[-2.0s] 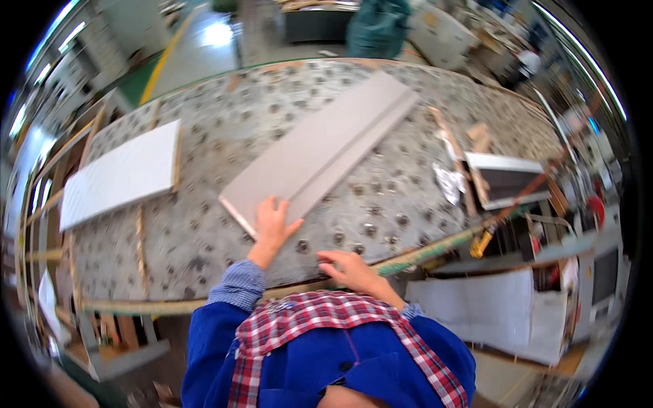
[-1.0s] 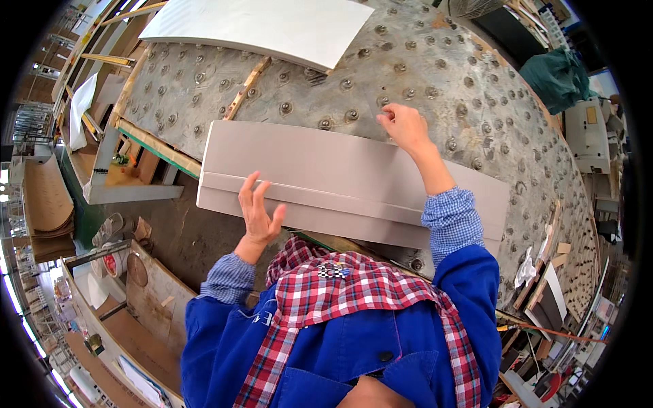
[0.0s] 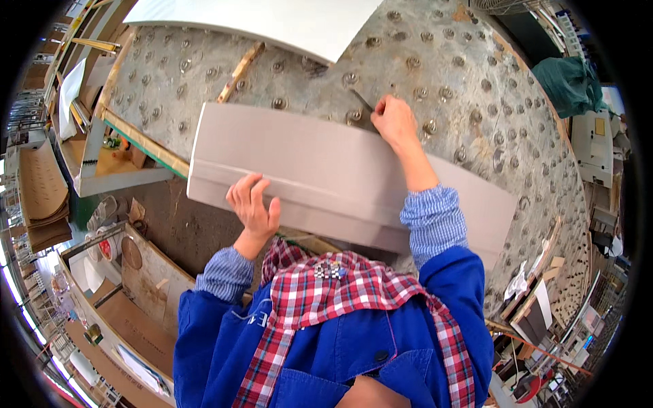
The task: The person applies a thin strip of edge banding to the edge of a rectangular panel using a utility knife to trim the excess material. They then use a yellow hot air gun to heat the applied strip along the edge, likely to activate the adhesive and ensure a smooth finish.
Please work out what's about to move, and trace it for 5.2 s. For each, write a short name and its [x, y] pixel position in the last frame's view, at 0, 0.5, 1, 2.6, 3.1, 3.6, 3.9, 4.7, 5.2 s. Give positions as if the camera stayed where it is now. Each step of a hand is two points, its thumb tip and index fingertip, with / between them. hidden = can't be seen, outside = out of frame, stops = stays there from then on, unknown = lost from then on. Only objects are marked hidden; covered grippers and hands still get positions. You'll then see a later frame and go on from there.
long taupe laminated panel: [349, 182] [369, 173] [378, 173] [381, 175] [381, 175] [372, 179] [356, 204] [337, 199] [327, 193]
dark utility knife blade: [364, 102] [452, 174] [429, 219] [430, 216] [410, 240] [413, 231] [380, 205] [238, 197] [238, 198]
left hand: [277, 197]/[266, 181] [282, 180]/[274, 168] [279, 175]/[273, 165] [278, 174]/[272, 164] [277, 172]/[270, 162] [361, 221]/[354, 200] [363, 255]/[354, 236] [220, 198]/[211, 188] [226, 201]/[214, 189]
right hand: [377, 113]/[381, 109] [454, 188]/[458, 185] [439, 229]/[440, 226] [442, 225]/[441, 223] [418, 242]/[420, 242] [422, 240]/[424, 234] [392, 217]/[390, 205] [256, 202]/[245, 193] [262, 205]/[246, 195]

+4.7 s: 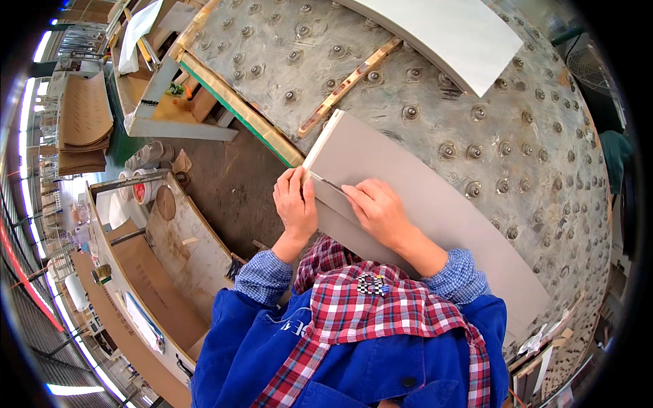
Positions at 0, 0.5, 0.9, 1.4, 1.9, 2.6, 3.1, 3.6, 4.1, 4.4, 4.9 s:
dark utility knife blade: [337, 189] [336, 190] [338, 189] [338, 185] [335, 179] [332, 180] [333, 181] [330, 181] [330, 183] [337, 175] [328, 171]
left hand: [309, 182]/[301, 168] [316, 188]/[305, 171] [318, 189]/[306, 171] [320, 188]/[308, 171] [319, 188]/[308, 171] [319, 188]/[309, 171] [318, 189]/[309, 171] [318, 190]/[308, 173] [321, 190]/[308, 171] [318, 190]/[307, 173] [307, 168]/[300, 158]
right hand: [354, 199]/[347, 188] [359, 205]/[348, 190] [359, 211]/[350, 191] [358, 196]/[351, 185] [353, 188]/[348, 178] [347, 187]/[341, 177] [351, 192]/[345, 183] [349, 198]/[343, 185] [346, 200]/[344, 186] [354, 183]/[349, 173] [348, 178]/[338, 167]

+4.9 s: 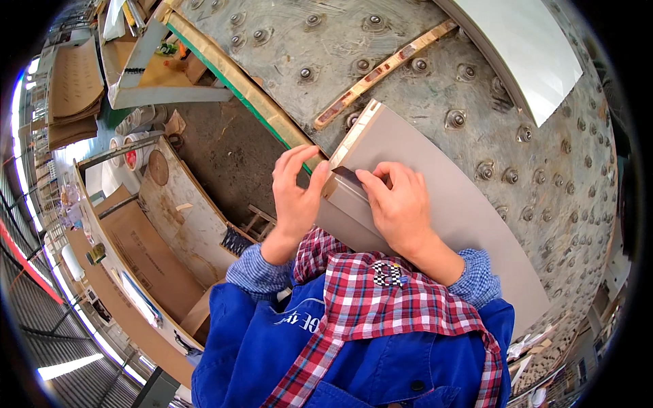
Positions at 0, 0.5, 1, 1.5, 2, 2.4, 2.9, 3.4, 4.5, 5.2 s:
dark utility knife blade: [349, 176] [345, 179] [336, 185] [348, 182] [508, 169] [503, 163] [501, 163] [505, 168] [415, 225] [405, 220]
thin pale edge banding strip: hidden hidden hidden [347, 198] [365, 210] [376, 215] [403, 221] [438, 202] [423, 182] [423, 175]
left hand: [322, 167]/[314, 152] [331, 169]/[330, 162] [321, 176]/[317, 177] [329, 170]/[322, 167] [334, 196]/[336, 186] [342, 189]/[346, 185] [382, 171]/[403, 170] [401, 131]/[415, 123] [407, 171]/[420, 153] [406, 172]/[421, 152]
right hand: [372, 188]/[362, 174] [362, 189]/[358, 180] [351, 193]/[348, 187] [358, 191]/[359, 180] [509, 170]/[509, 166] [506, 165]/[505, 160] [502, 164]/[502, 159] [509, 164]/[508, 159] [436, 227]/[422, 220] [426, 225]/[412, 217]

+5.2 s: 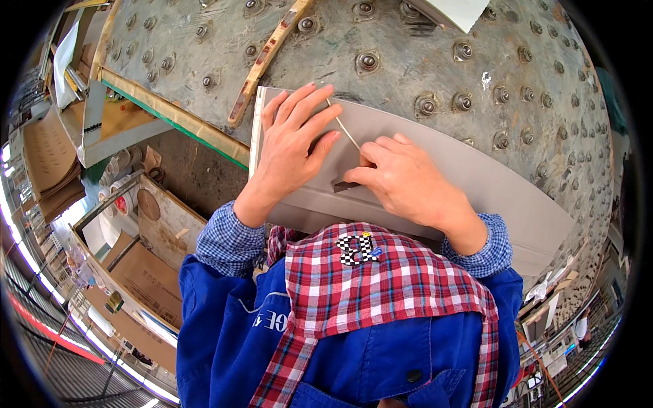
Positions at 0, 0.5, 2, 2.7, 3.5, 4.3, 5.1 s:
long taupe laminated panel: [408, 178] [408, 178] [408, 178] [420, 172] [387, 174] [377, 182] [377, 182]
dark utility knife blade: [346, 186] [351, 189] [370, 204] [533, 164] [483, 156] [415, 193] [386, 206]
thin pale edge banding strip: [347, 133] hidden [360, 148] [370, 144] [367, 124] [421, 59] [406, 61]
right hand: [371, 184]/[353, 180] [376, 187]/[358, 183] [392, 211]/[388, 205] [535, 161]/[527, 164] [483, 162]/[480, 166] [427, 206]/[430, 198] [406, 226]/[401, 210]

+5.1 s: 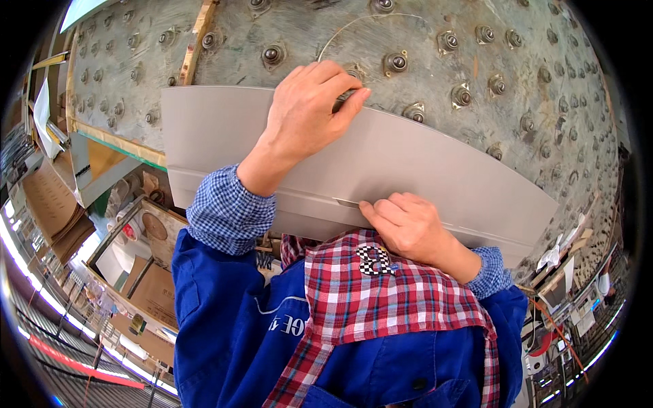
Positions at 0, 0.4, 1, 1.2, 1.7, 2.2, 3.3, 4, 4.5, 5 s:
dark utility knife blade: [350, 203] [345, 200] [339, 199] [338, 198] [333, 196] [334, 198] [327, 197] stops
thin pale edge banding strip: [333, 38] [327, 39] [319, 40] [316, 40] [312, 41] [310, 41] [303, 42] [298, 42] stops
left hand: [361, 94]/[353, 90] [356, 93]/[348, 90] [350, 92]/[341, 89] [348, 92]/[339, 89] [346, 92]/[337, 89] [343, 92]/[334, 89] [336, 90]/[328, 86] [335, 91]/[326, 88] stops
right hand: [377, 222]/[367, 206] [371, 214]/[363, 202] [364, 208]/[360, 201] [362, 208]/[357, 200] [358, 204]/[351, 198] [360, 204]/[352, 197] [354, 204]/[346, 196] stops

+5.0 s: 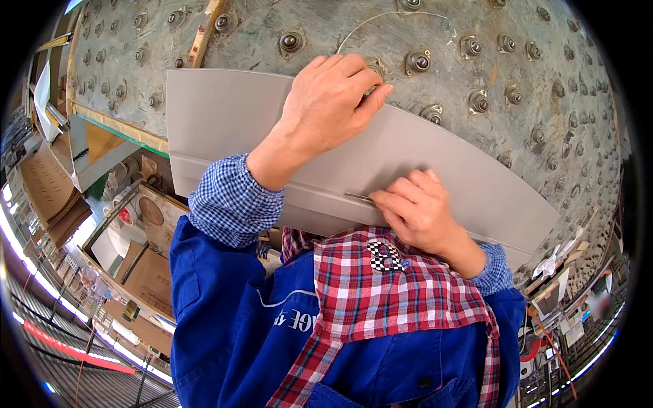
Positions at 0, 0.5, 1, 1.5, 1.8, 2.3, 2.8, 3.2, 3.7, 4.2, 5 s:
dark utility knife blade: [360, 197] [355, 195] [340, 184] [341, 185] [368, 191] [312, 179] [372, 195] [463, 161] [466, 158] [469, 159] [504, 162]
thin pale edge banding strip: [350, 34] [347, 33] [349, 32] [346, 32] [345, 32] [353, 27] [361, 30] [353, 58] [345, 50] [360, 27] [368, 30]
left hand: [385, 91]/[372, 87] [384, 90]/[372, 88] [384, 89]/[372, 87] [383, 90]/[371, 87] [381, 90]/[370, 86] [380, 67]/[374, 65] [386, 75]/[379, 70] [359, 172]/[377, 145] [349, 174]/[364, 157] [398, 113]/[405, 98] [409, 203]/[449, 173]
right hand: [385, 205]/[380, 197] [381, 203]/[376, 195] [370, 189]/[359, 182] [375, 188]/[353, 183] [400, 189]/[378, 184] [347, 180]/[325, 176] [397, 185]/[377, 187] [472, 170]/[469, 157] [472, 164]/[475, 152] [475, 168]/[481, 156] [504, 171]/[510, 158]

